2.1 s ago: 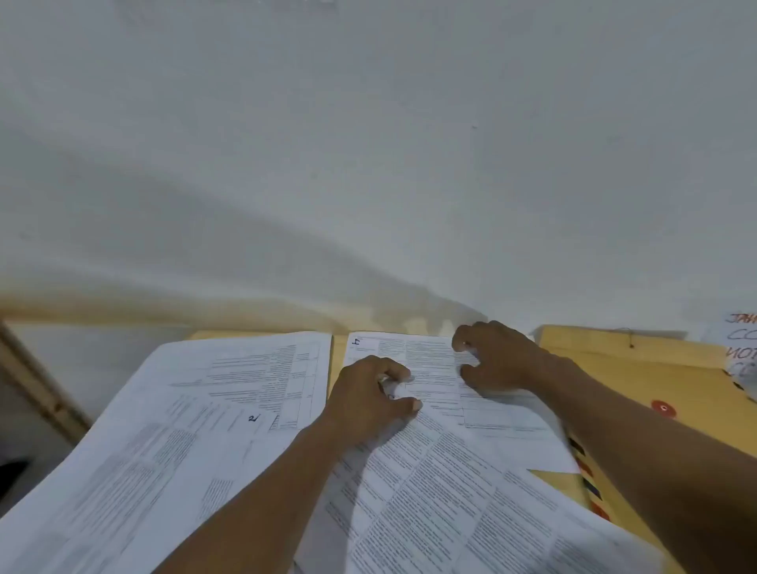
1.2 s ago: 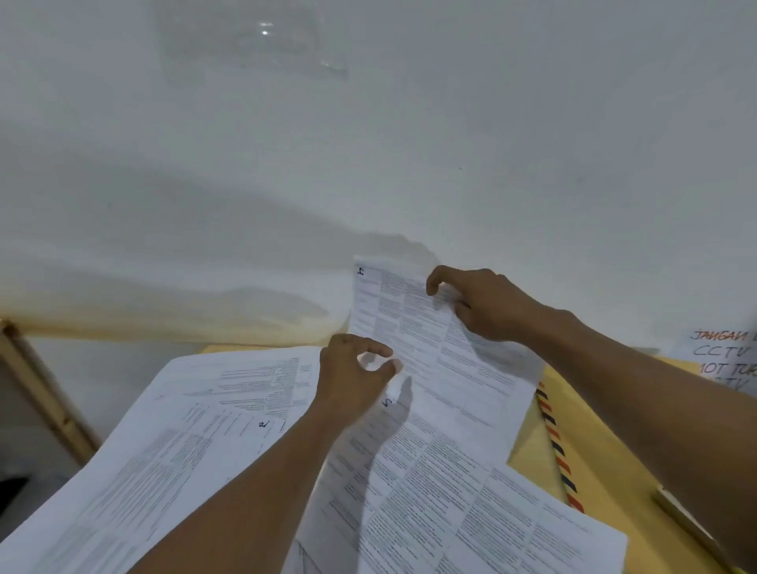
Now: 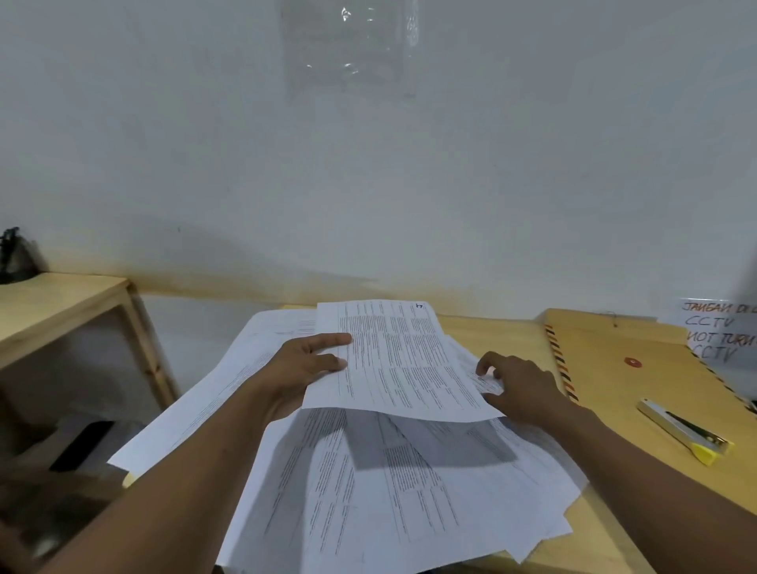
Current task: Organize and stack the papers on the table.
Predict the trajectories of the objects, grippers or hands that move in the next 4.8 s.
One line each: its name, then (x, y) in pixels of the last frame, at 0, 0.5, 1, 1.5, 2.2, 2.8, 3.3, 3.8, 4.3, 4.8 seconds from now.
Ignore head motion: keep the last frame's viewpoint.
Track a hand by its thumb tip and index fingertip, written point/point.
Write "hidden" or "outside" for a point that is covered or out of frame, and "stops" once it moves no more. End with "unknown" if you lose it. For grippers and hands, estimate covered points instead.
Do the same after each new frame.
printed sheet marked 4: (396, 359) (409, 373) (408, 384) (416, 389) (430, 363) (380, 367) (378, 392) (414, 365) (344, 360) (306, 379)
printed paper sheet: (485, 450) (504, 454) (508, 448) (509, 440) (454, 392) (388, 453) (394, 498) hidden hidden hidden
printed paper sheet: (426, 503) (426, 503) (426, 503) (426, 503) (426, 503) (426, 503) (449, 477) (439, 409) hidden hidden
printed paper sheet: (307, 497) (307, 497) (307, 497) (307, 497) (307, 497) (307, 497) (307, 497) (307, 497) (307, 497) (293, 516)
left hand: (344, 366)/(354, 343) (362, 373)/(371, 348) (366, 382)/(374, 355) (373, 381)/(382, 356) (400, 348)/(400, 326) (340, 363)/(345, 343) (340, 375)/(346, 353) (364, 359)/(367, 338) (297, 366)/(311, 346) (259, 388)/(274, 367)
right hand: (475, 395)/(480, 378) (491, 392)/(494, 373) (488, 399)/(494, 382) (482, 390)/(487, 375) (461, 310)/(462, 292) (460, 365)/(459, 345) (454, 379)/(460, 348) (454, 305)/(458, 295) (421, 334)/(414, 327) (373, 394)/(398, 361)

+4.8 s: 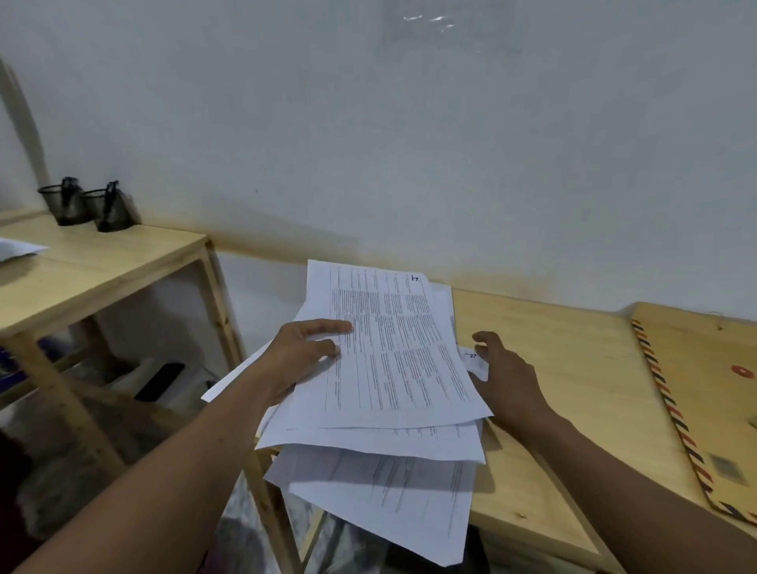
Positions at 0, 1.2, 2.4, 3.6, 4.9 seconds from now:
printed sheet marked 4: (381, 346) (405, 377) (410, 364) (322, 350) (362, 364)
printed paper sheet: (384, 473) (450, 487) (489, 433) hidden hidden
printed paper sheet: (242, 374) (242, 374) (242, 374) (372, 369) (458, 409)
left hand: (336, 349)/(351, 331) (364, 354)/(380, 339) (365, 340)/(378, 329) (276, 355)/(292, 334) (317, 357)/(334, 339)
right hand: (448, 369)/(472, 339) (489, 361)/(491, 341) (506, 331)/(511, 310) (394, 369)/(407, 336) (451, 365)/(476, 332)

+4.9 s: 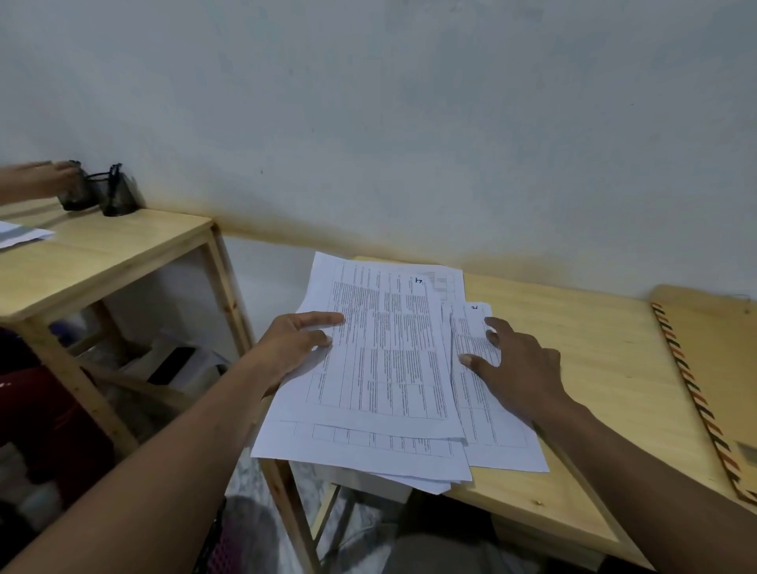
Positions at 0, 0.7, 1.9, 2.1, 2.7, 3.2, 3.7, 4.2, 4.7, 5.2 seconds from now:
printed sheet marked 4: (373, 349) (424, 336) (359, 331) (379, 333) (424, 349) (438, 347) (451, 353) (508, 290) (565, 255) (576, 253)
printed paper sheet: (479, 396) (515, 389) hidden hidden hidden hidden hidden hidden hidden hidden
printed paper sheet: (440, 290) (440, 290) (439, 306) (464, 326) (494, 338) hidden hidden hidden hidden hidden
left hand: (327, 342)/(344, 323) (373, 329)/(386, 309) (326, 317)/(335, 296) (339, 318)/(352, 298) (385, 322)/(393, 308) (401, 321)/(407, 303) (407, 329)/(417, 311) (457, 267)/(477, 249) (499, 242)/(524, 229) (528, 235)/(546, 220)
right hand: (464, 350)/(490, 316) (489, 319)/(495, 304) (451, 314)/(452, 306) (471, 332)/(488, 313) (503, 333)/(502, 303) (495, 288)/(524, 273) (503, 311)/(486, 307) (562, 276)/(548, 263) (634, 256)/(624, 248) (634, 262)/(623, 246)

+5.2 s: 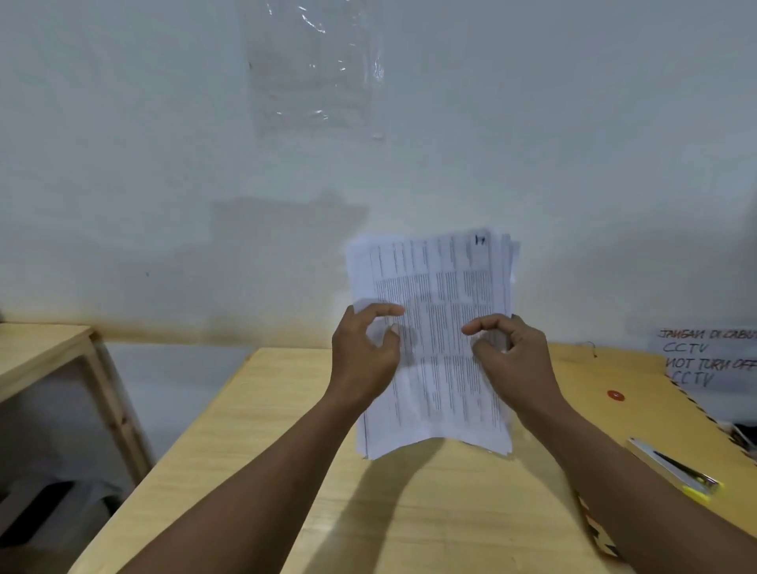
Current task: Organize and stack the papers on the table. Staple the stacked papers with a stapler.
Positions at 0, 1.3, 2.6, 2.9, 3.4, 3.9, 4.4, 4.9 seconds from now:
printed sheet marked 4: (432, 340) (436, 334) (463, 458) (474, 474) (479, 478) (481, 484) stops
left hand: (392, 326)/(403, 313) (387, 365)/(403, 347) (401, 364)/(402, 335) (410, 369)/(402, 338) (407, 369)/(402, 347) (408, 371)/(403, 347) (410, 373)/(419, 358) (412, 374)/(419, 358)
right hand: (478, 343)/(464, 332) (494, 375)/(470, 373) (468, 327)/(453, 326) (461, 344)/(449, 338) (451, 341)/(439, 332) (445, 342)/(432, 336) (451, 344)/(442, 342) (451, 344)/(443, 340)

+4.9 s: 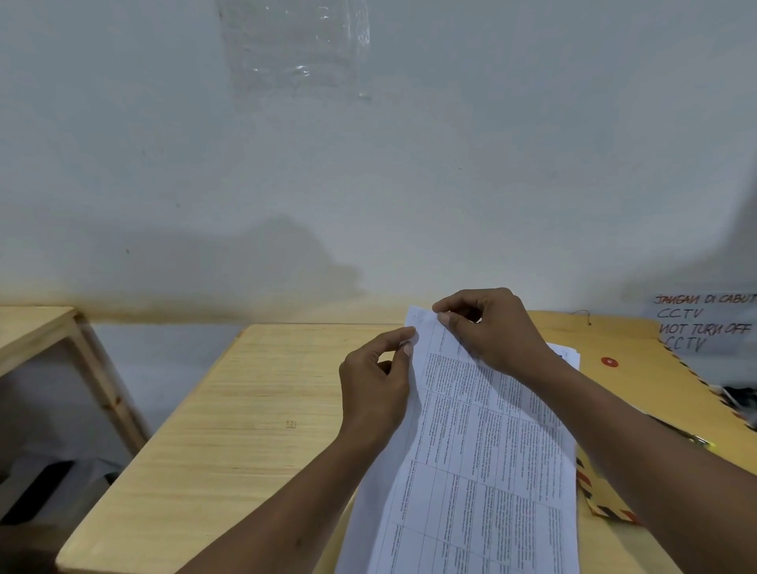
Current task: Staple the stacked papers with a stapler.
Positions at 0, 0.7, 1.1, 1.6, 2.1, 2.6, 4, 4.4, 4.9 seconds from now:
printed sheet marked 4: (477, 456) (500, 518) (500, 525) (484, 505) (476, 482) (473, 479) (440, 459) stops
silver and yellow stapler: (683, 434) (683, 434) (654, 429) (525, 308) (420, 297) (412, 307) (429, 394) (423, 405) (458, 406)
left hand: (404, 345)/(411, 329) (418, 385)/(426, 374) (419, 393)/(431, 386) (399, 369)/(412, 355) (391, 358)/(403, 337) (391, 358)/(402, 339) (362, 385)/(368, 367) (364, 398)/(372, 391) (459, 364)/(467, 348)
right hand: (444, 313)/(436, 310) (555, 403)/(550, 387) (650, 438)/(646, 421) (518, 299)/(516, 298) (419, 287)/(415, 287) (412, 300)/(409, 299) (429, 389)/(425, 381) (419, 404)/(420, 393) (563, 401)/(577, 381)

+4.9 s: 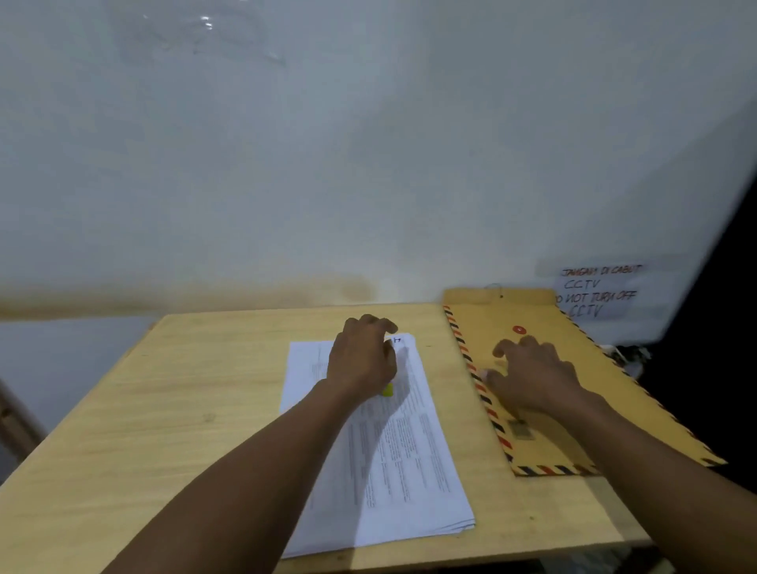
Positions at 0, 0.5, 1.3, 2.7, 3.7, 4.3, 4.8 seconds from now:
brown envelope with striped edges: (554, 373) (557, 382) (535, 388) (531, 325) (524, 399) (510, 392) (508, 388)
left hand: (385, 341)/(393, 326) (480, 386)/(482, 375) (478, 348)/(462, 331) (446, 324)/(447, 318) (485, 411)/(486, 397) (515, 434)/(501, 397) (430, 369)/(427, 353)
right hand: (480, 369)/(494, 349) (503, 391)/(517, 368) (545, 374)/(586, 362) (590, 368)/(579, 362) (567, 387)/(578, 377) (529, 385)/(529, 362) (465, 369)/(465, 350)

